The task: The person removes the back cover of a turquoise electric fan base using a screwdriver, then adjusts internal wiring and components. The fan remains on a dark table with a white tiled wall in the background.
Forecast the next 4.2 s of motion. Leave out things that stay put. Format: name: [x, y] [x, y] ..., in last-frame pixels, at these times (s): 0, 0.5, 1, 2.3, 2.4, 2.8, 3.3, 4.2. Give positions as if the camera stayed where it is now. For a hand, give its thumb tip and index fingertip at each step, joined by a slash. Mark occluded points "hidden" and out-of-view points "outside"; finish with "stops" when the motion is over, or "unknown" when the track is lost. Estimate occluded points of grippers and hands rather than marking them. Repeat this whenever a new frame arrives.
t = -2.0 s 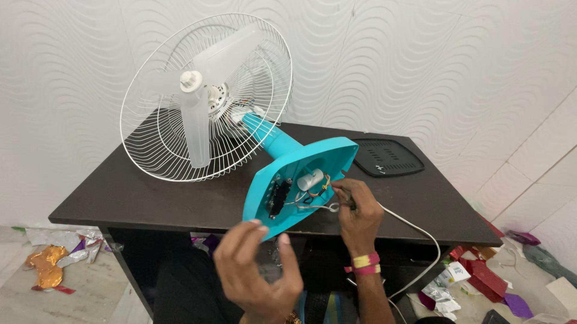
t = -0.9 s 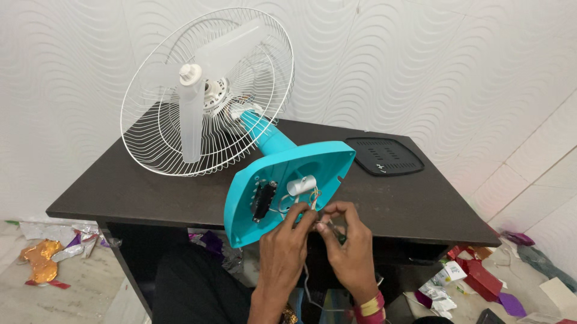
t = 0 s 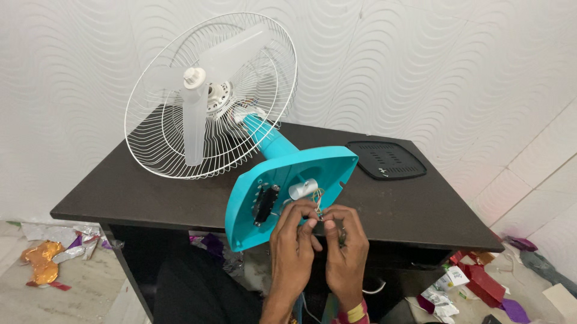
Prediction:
small green screwdriver: [342, 234] [342, 233] [336, 231] [354, 229] [354, 229] [352, 228] [350, 228] [363, 229]
left hand: [313, 214]/[317, 216] [322, 216]/[321, 213] [316, 215]/[315, 212] [321, 215]/[324, 214] [322, 212]/[322, 214] [316, 210]/[321, 213] [328, 209]/[322, 210] [335, 222]/[335, 219]
right hand: [328, 214]/[322, 215] [322, 218]/[323, 214] [320, 215]/[319, 216] [341, 214]/[331, 217] [344, 213]/[333, 217] [341, 214]/[331, 215] [339, 214]/[328, 214] [355, 215]/[342, 209]

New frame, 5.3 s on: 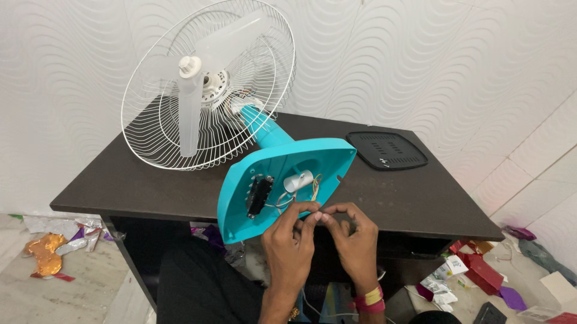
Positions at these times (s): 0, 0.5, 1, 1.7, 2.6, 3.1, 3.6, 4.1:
small green screwdriver: [351, 228] [345, 227] [352, 231] [361, 230] [349, 231] [346, 225] [324, 218] [333, 216]
left hand: [319, 212]/[314, 206] [311, 209]/[310, 214] [320, 224]/[325, 206] [323, 213]/[324, 207] [320, 211]/[320, 203] [299, 212]/[300, 200] [285, 209]/[284, 206] [262, 206]/[211, 204]
right hand: [324, 215]/[328, 212] [323, 215]/[325, 217] [331, 215]/[332, 216] [338, 215]/[337, 206] [323, 214]/[326, 200] [320, 206]/[324, 200] [300, 207]/[304, 192] [311, 196]/[309, 192]

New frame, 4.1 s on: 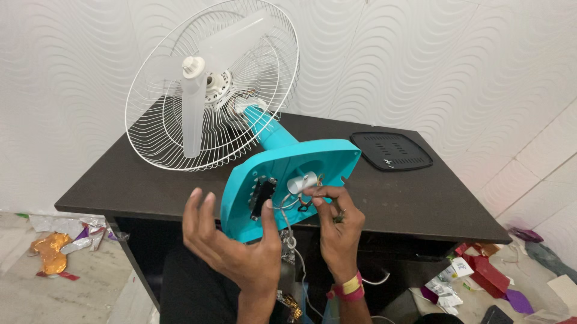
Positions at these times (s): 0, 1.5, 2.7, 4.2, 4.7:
small green screwdriver: [337, 217] [305, 199] [305, 199] [306, 193] [307, 194]
left hand: [266, 206]/[216, 204] [270, 196]/[230, 187] stops
right hand: [315, 197]/[313, 193] [284, 186]/[285, 182] [287, 184]/[283, 180] stops

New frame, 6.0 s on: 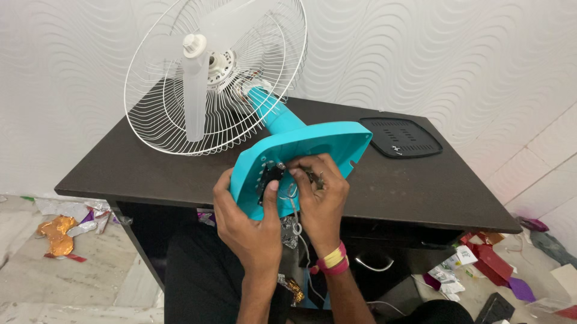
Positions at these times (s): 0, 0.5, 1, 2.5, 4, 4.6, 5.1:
small green screwdriver: [315, 178] [319, 183] [320, 188] [345, 205] [327, 200] [345, 201] [339, 200]
right hand: [294, 166]/[291, 164] [293, 169]/[290, 164] [289, 172]/[289, 168] [316, 188]/[326, 178] [297, 179]/[303, 174] [316, 177]/[321, 168] [306, 182]/[313, 167]

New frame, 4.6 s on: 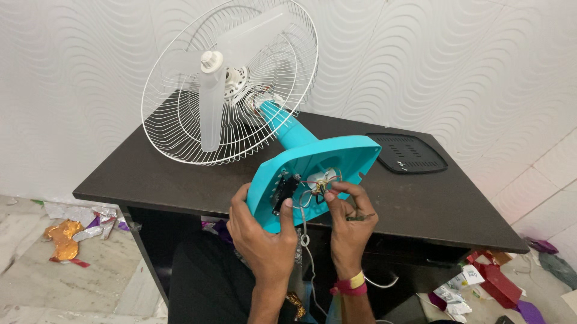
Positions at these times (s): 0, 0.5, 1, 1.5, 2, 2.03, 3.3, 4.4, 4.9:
small green screwdriver: [354, 216] [348, 214] [334, 218] [341, 209] [335, 204] [334, 203] [332, 206] [328, 199] [329, 196]
left hand: [292, 199]/[255, 186] [290, 198]/[253, 188] [291, 197]/[253, 187] [290, 197]/[253, 187] [291, 197]/[254, 187] [291, 197]/[254, 187] [292, 196]/[255, 188] [289, 195]/[257, 184] [308, 183]/[283, 146]
right hand: [326, 192]/[331, 183] [317, 196]/[323, 182] [308, 197]/[310, 193] [305, 197]/[329, 197] [300, 193]/[323, 194] [300, 193]/[322, 194] [296, 196]/[305, 171] [298, 191]/[299, 185] [305, 188]/[300, 185]

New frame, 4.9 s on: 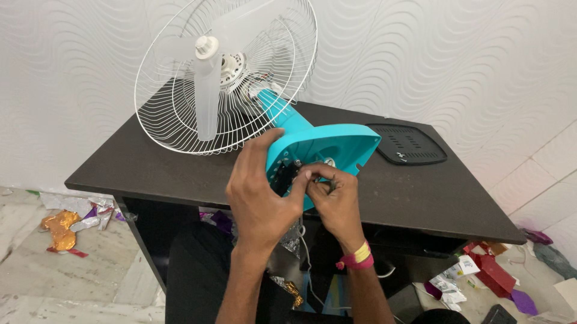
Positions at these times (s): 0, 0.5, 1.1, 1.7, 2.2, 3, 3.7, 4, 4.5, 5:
small green screwdriver: [328, 184] [330, 182] [337, 184] [345, 190] [337, 181] [336, 179] [336, 179] [336, 179] [334, 177] [333, 174]
left hand: [307, 171]/[281, 132] [301, 177]/[285, 140] [298, 183]/[285, 142] [296, 185]/[283, 144] [303, 176]/[282, 143] stops
right hand: [304, 176]/[299, 173] [302, 177]/[302, 172] [304, 175]/[322, 175] [305, 181]/[323, 176] [310, 166]/[312, 160] stops

